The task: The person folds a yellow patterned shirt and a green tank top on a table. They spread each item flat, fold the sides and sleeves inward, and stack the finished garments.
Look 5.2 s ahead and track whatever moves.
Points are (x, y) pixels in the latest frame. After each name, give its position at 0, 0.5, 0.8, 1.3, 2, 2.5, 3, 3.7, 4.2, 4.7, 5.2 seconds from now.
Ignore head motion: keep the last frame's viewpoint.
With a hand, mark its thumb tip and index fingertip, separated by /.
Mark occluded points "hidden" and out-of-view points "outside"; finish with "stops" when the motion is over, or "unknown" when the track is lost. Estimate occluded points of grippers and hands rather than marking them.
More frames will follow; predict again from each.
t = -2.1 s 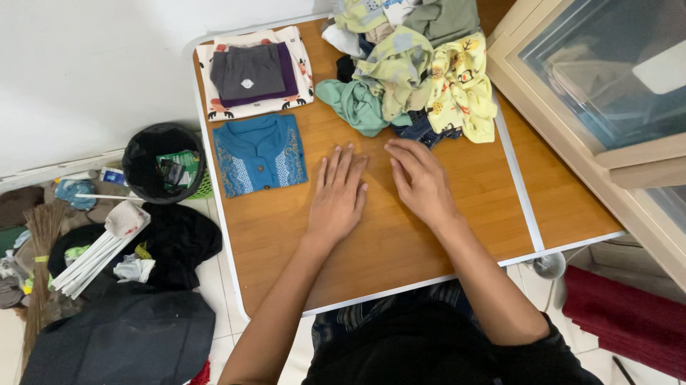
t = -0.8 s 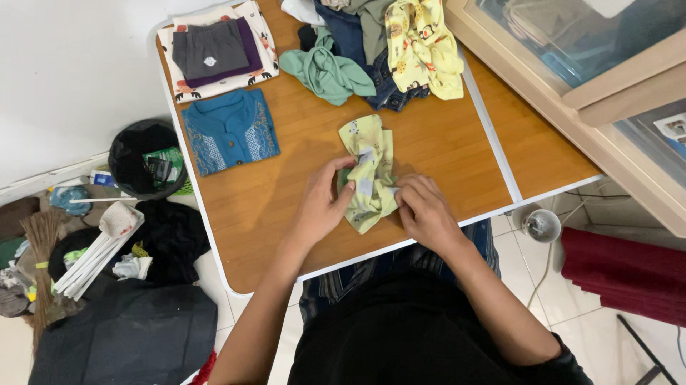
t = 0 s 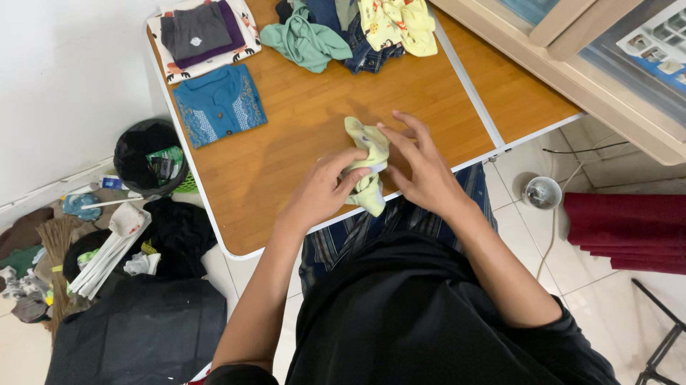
yellow-green animal-print shirt: (367, 164) (389, 180) (377, 164) (380, 147) (385, 132) (390, 130) (383, 134) (363, 156) stops
left hand: (369, 172)/(365, 154) (331, 187)/(330, 152) (295, 169)/(297, 155) (293, 110)/(286, 90) (346, 131)/(346, 112) (317, 123)/(341, 123) (328, 140)/(341, 127) (338, 169)/(323, 140) (334, 143)/(324, 111) stops
right hand: (390, 173)/(383, 133) (430, 155)/(434, 146) (452, 120)/(449, 123) (453, 102)/(470, 83) (407, 131)/(414, 104) (346, 196)/(339, 156) (369, 194)/(358, 183) (387, 166)/(391, 138) (375, 143)/(385, 109) (343, 141)/(339, 110) (383, 128)/(394, 92)

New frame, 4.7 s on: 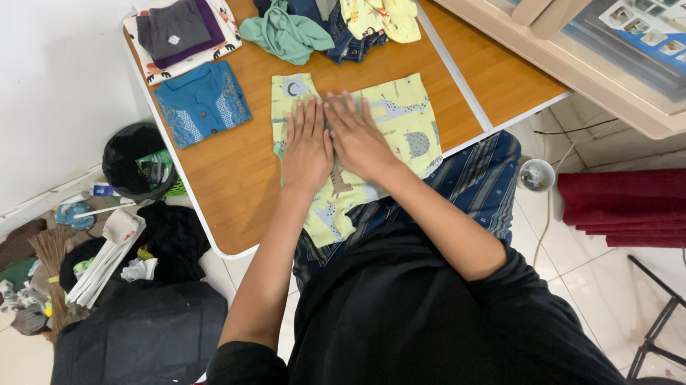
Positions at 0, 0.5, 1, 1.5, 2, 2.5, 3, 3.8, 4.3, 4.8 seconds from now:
yellow-green animal-print shirt: (357, 142) (357, 142) (357, 142) (357, 142) (357, 142) (357, 142) (350, 135) (347, 129) (346, 128) (336, 131)
left hand: (328, 133)/(318, 102) (328, 137)/(318, 105) (361, 133)/(354, 101) (318, 137)/(306, 104) (311, 135)/(306, 103) (312, 135)/(306, 104) (328, 144)/(317, 113) (325, 151)/(316, 120) (296, 157)/(308, 136) (269, 211)/(288, 179)
right hand: (335, 136)/(330, 105) (375, 120)/(385, 82) (376, 123)/(387, 84) (379, 122)/(388, 84) (320, 140)/(317, 107) (390, 124)/(399, 91) (362, 132)/(365, 96) (347, 149)/(346, 115) (363, 158)/(354, 128) (333, 220)/(320, 214)

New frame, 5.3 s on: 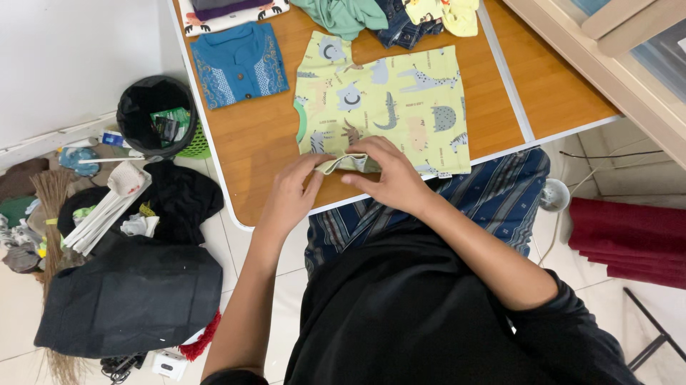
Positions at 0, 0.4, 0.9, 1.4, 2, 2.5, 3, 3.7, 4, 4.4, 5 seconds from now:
left hand: (321, 172)/(328, 158) (311, 163)/(315, 151) (311, 152)/(309, 148) (314, 135)/(307, 136) (312, 143)/(310, 138) (303, 178)/(290, 148) (306, 165)/(285, 145) (341, 155)/(343, 133) (346, 157)/(333, 122) (344, 150)/(337, 119) (350, 150)/(341, 115)
right hand: (348, 173)/(351, 153) (404, 171)/(399, 157) (455, 158)/(458, 142) (447, 137)/(458, 116) (333, 150)/(306, 113) (323, 147)/(324, 133) (324, 127)/(327, 107) (413, 139)/(413, 130) (421, 134)/(426, 132) (403, 144)/(400, 123) (413, 155)/(419, 116)

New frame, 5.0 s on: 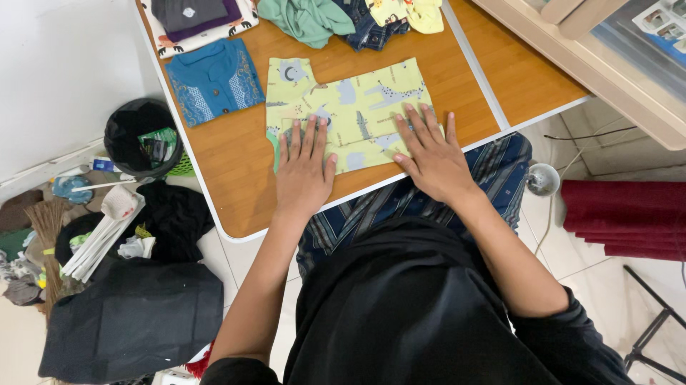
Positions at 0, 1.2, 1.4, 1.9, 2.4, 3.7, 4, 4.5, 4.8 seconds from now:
yellow-green animal-print shirt: (353, 121) (358, 134) stops
left hand: (333, 156)/(321, 123) (278, 111)/(267, 101) (279, 113)/(271, 112) (277, 111)/(272, 109) (277, 119)/(271, 113) (275, 117)/(272, 114) (275, 119)/(271, 116) (269, 121)/(272, 115) (280, 121)/(276, 113)
right hand: (395, 156)/(398, 117) (406, 90)/(405, 73) (408, 83)/(407, 62) (413, 82)/(417, 72) (412, 84)/(414, 76) (411, 84)/(414, 74) (411, 86)/(411, 77) (414, 85)/(414, 76) (416, 87)/(418, 79)

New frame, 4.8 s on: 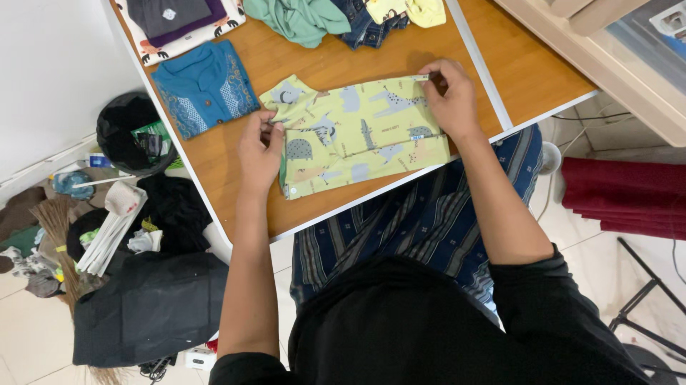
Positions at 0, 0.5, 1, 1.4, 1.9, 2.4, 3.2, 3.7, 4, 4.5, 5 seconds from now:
left hand: (280, 126)/(275, 116) (281, 117)/(280, 113) (282, 125)/(278, 118) (279, 130)/(278, 124) (280, 130)/(278, 126) (278, 129)/(280, 122) (280, 122)/(280, 113) (286, 130)/(291, 118) (327, 147)/(319, 112) stops
right hand: (423, 83)/(426, 75) (436, 86)/(434, 78) (448, 103)/(445, 97) (449, 123)/(444, 114) (365, 110)/(358, 104) (313, 101)/(315, 92) (318, 166)/(307, 161) (326, 174)/(315, 162) (345, 143)/(358, 107) (335, 142)/(338, 106) (381, 129)/(387, 91)

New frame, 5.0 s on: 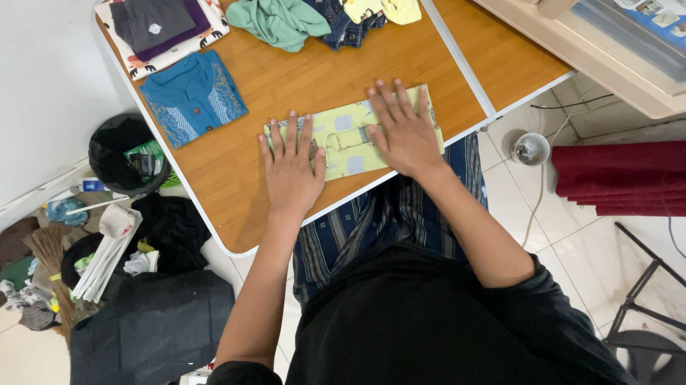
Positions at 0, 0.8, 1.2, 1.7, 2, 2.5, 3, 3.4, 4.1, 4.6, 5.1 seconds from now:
left hand: (321, 151)/(306, 117) (404, 124)/(385, 89) (366, 140)/(334, 104) (324, 145)/(308, 110) (321, 143)/(307, 110) (322, 145)/(309, 110) (371, 123)/(350, 88) (394, 128)/(370, 93) (323, 146)/(314, 109) (323, 144)/(315, 109) (329, 138)/(316, 105)
right hand: (369, 125)/(373, 88) (393, 124)/(396, 83) (395, 123)/(395, 81) (395, 122)/(396, 80) (336, 135)/(335, 100) (376, 126)/(377, 88) (395, 123)/(396, 83) (395, 125)/(395, 85) (393, 122)/(396, 83) (348, 138)/(344, 103) (395, 120)/(397, 82)

